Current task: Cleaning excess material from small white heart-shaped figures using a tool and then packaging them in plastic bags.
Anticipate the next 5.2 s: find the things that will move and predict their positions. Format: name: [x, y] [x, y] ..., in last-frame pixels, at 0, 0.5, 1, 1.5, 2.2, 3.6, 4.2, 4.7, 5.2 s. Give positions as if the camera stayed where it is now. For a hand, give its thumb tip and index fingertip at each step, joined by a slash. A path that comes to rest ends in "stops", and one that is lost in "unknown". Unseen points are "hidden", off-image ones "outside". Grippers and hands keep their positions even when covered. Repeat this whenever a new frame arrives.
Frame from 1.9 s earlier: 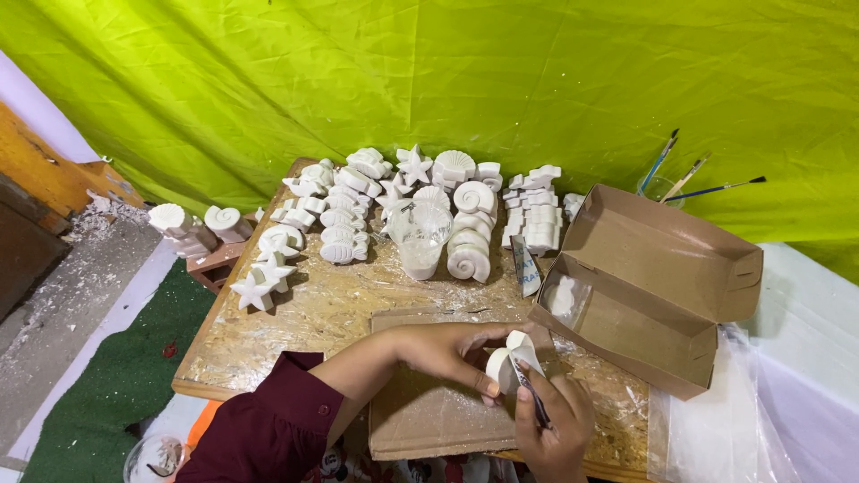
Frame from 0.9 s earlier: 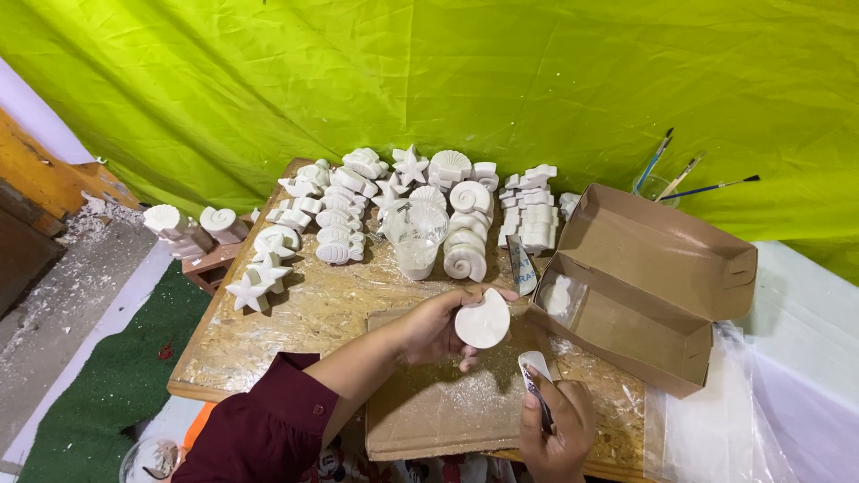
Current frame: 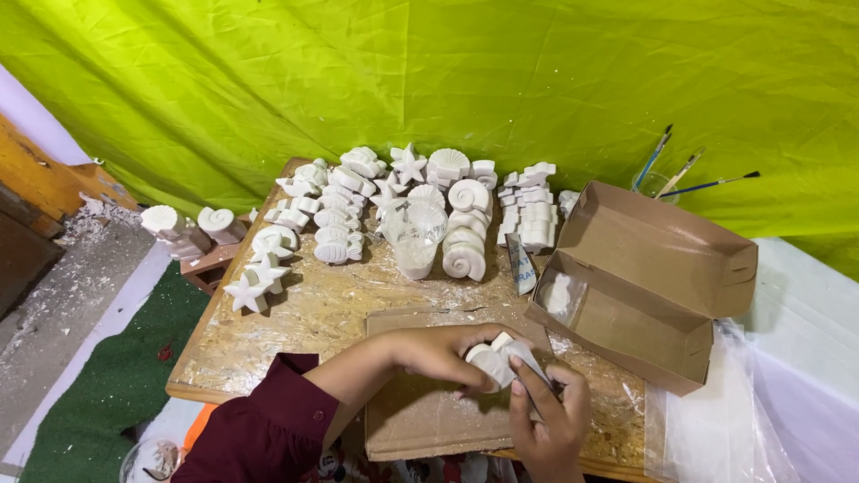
white plaster spiral shell figure: [490, 364] [487, 372] [483, 373] [486, 363] [486, 373] [486, 310] [483, 318] [488, 336] [481, 346]
left hand: [481, 390]/[528, 350] [485, 389]/[517, 361] [488, 391]/[520, 369] [486, 379]/[514, 356] [485, 392]/[504, 368] [487, 306]/[502, 289] [493, 324]/[497, 299] [492, 314]/[508, 321] [486, 300]/[516, 336]
right hand: [517, 387]/[523, 365] [517, 382]/[520, 358] [510, 386]/[511, 365] [521, 383]/[522, 360] [525, 388]/[523, 366] [539, 389]/[542, 375] [536, 389]/[540, 370] [535, 383]/[540, 368] [516, 379]/[518, 353]

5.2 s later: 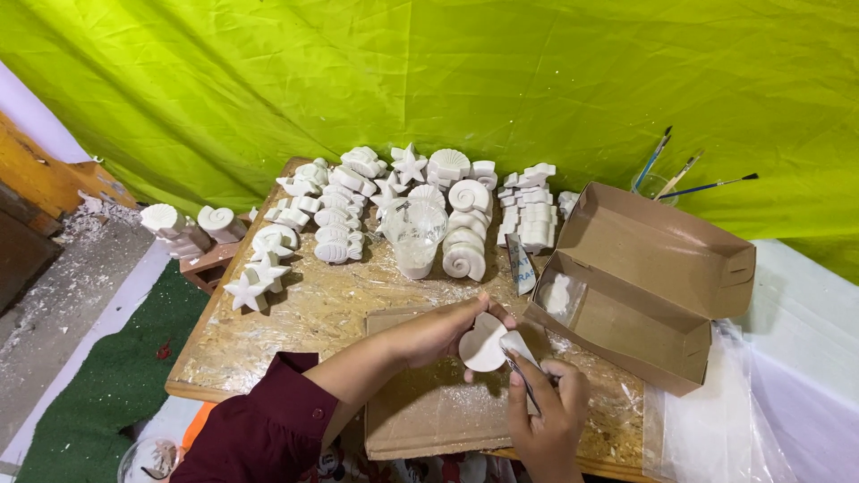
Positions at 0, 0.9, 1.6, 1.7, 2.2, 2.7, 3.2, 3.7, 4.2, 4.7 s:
white plaster spiral shell figure: [483, 345] [496, 326] [486, 345] [484, 339] [484, 376] [478, 328] [479, 356] [479, 357] [475, 376] [480, 363]
left hand: [488, 299]/[518, 335] [488, 295]/[522, 306] [497, 315]/[522, 340] [490, 305]/[525, 307] [501, 335]/[503, 382] [475, 282]/[504, 319] [485, 301]/[483, 374] [481, 298]/[480, 382] [487, 314]/[462, 393] [479, 303]/[526, 362]
right hand: [517, 378]/[520, 353] [525, 375]/[530, 352] [532, 383]/[535, 364] [529, 383]/[533, 363] [529, 381]/[534, 361] [516, 383]/[515, 362] [519, 381]/[519, 359] [522, 385]/[523, 364] [515, 389]/[510, 367] [508, 394]/[507, 373]

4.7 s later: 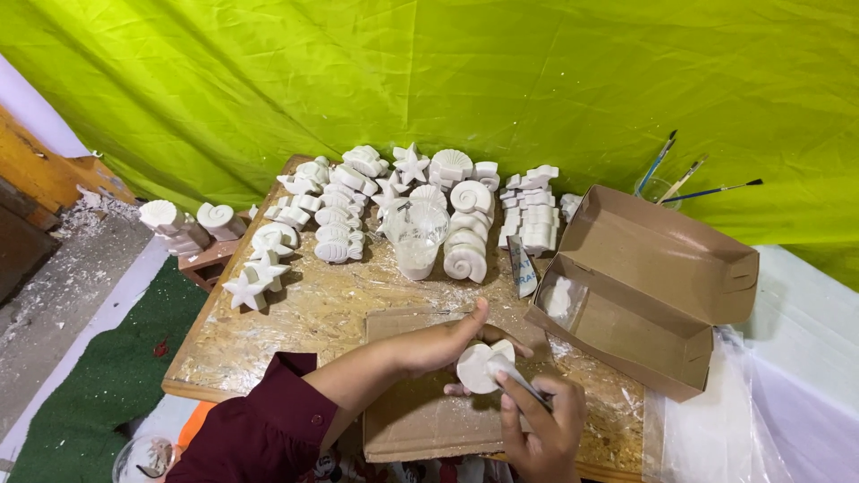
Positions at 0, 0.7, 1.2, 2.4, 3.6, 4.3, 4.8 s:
folded sandpaper strip: [517, 378] [517, 376] [506, 389] [521, 378] [504, 394] [525, 376] [529, 372]
left hand: [482, 306]/[527, 366] [486, 311]/[486, 392] [486, 307]/[493, 387] [487, 304]/[491, 391] [490, 306]/[485, 387] [488, 312]/[479, 397] [487, 310]/[466, 400]
right hand: [509, 397]/[508, 376] [509, 399]/[512, 375] [502, 404]/[495, 384] [518, 394]/[516, 375] [501, 411]/[493, 394] [519, 395]/[518, 373] [525, 390]/[525, 370]

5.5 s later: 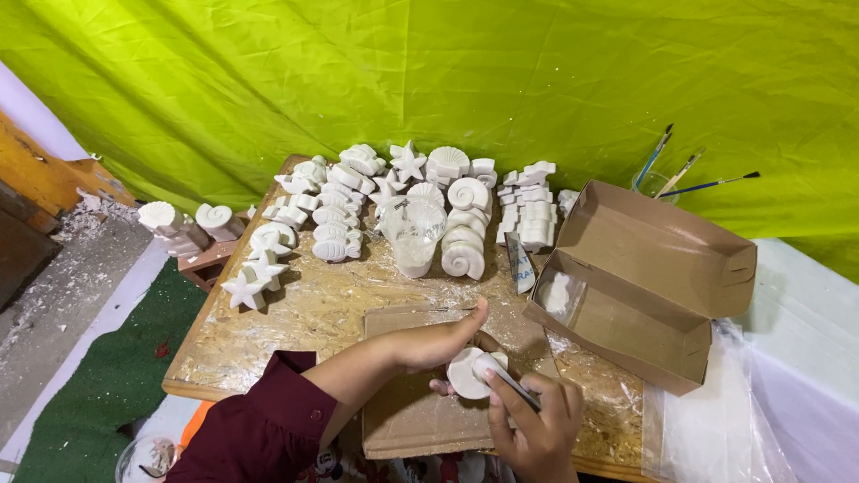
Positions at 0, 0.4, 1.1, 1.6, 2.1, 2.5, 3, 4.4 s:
folded sandpaper strip: [505, 380] [505, 377] [520, 365] [525, 367] [519, 369] [500, 387] [517, 371] [511, 387]
left hand: [484, 304]/[473, 388] [486, 309]/[485, 383] [486, 309]/[471, 384] [486, 310]/[494, 367] [485, 308]/[461, 385] [478, 295]/[507, 372] [490, 315]/[455, 394] [492, 321]/[473, 400]
right hand: [499, 398]/[493, 374] [498, 396]/[494, 374] [515, 381]/[513, 361] [519, 384]/[517, 362] [514, 386]/[513, 364] [499, 401]/[487, 382] [513, 389]/[511, 367] [502, 403]/[502, 385]

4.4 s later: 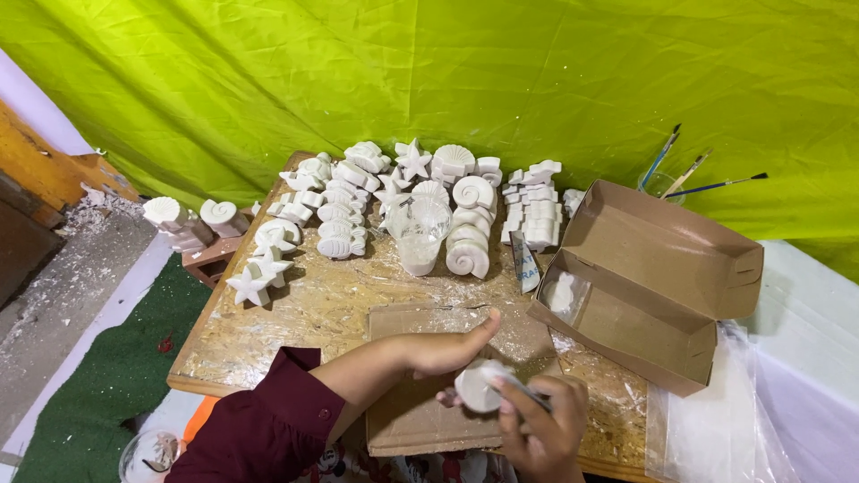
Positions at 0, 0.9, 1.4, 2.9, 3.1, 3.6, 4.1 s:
white plaster spiral shell figure: [479, 386] [492, 303] [477, 293] [496, 356] [492, 353] [492, 332] [491, 322]
folded sandpaper strip: [515, 385] [536, 381] [550, 376] hidden hidden hidden [520, 357]
left hand: [498, 319]/[478, 398] [492, 302]/[501, 259] [494, 302]/[492, 271] [482, 300]/[529, 344] [476, 290]/[528, 335] [474, 281]/[518, 312] [487, 289]/[513, 300]
right hand: [507, 401]/[507, 383] [535, 398]/[535, 374] [545, 396]/[560, 372] [494, 379]/[501, 331] [503, 371]/[514, 328] [493, 384]/[506, 334] [496, 386]/[501, 376]

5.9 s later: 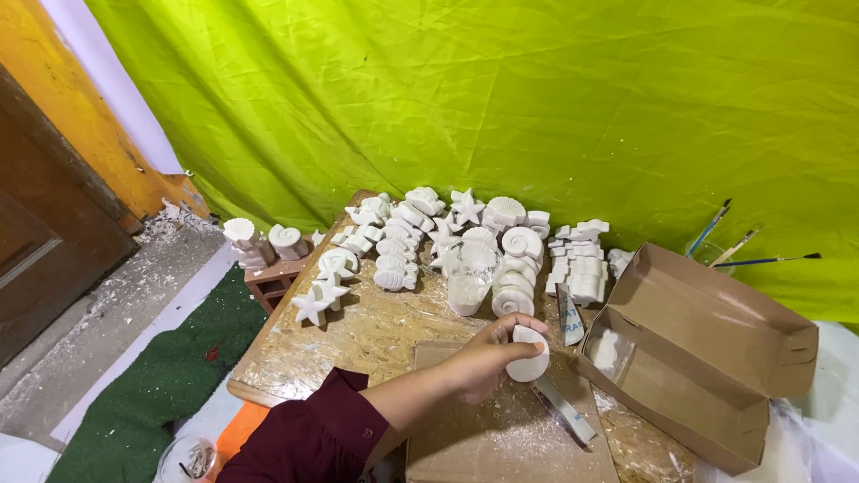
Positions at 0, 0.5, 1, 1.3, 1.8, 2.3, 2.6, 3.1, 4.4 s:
white plaster spiral shell figure: [526, 354] [528, 353] [526, 350] [526, 348] [517, 346] [520, 345] [521, 339] [544, 368] [555, 434]
clear plastic bag: hidden hidden hidden outside outside [779, 470] [593, 414] [563, 407] [556, 413]
left hand: [539, 349]/[544, 329] [540, 347]/[545, 330] [534, 344]/[541, 329] [532, 341]/[538, 326] [523, 333]/[527, 323] [530, 332]/[530, 319] [525, 327]/[530, 312] [546, 360]/[557, 345] [552, 370]/[553, 369]

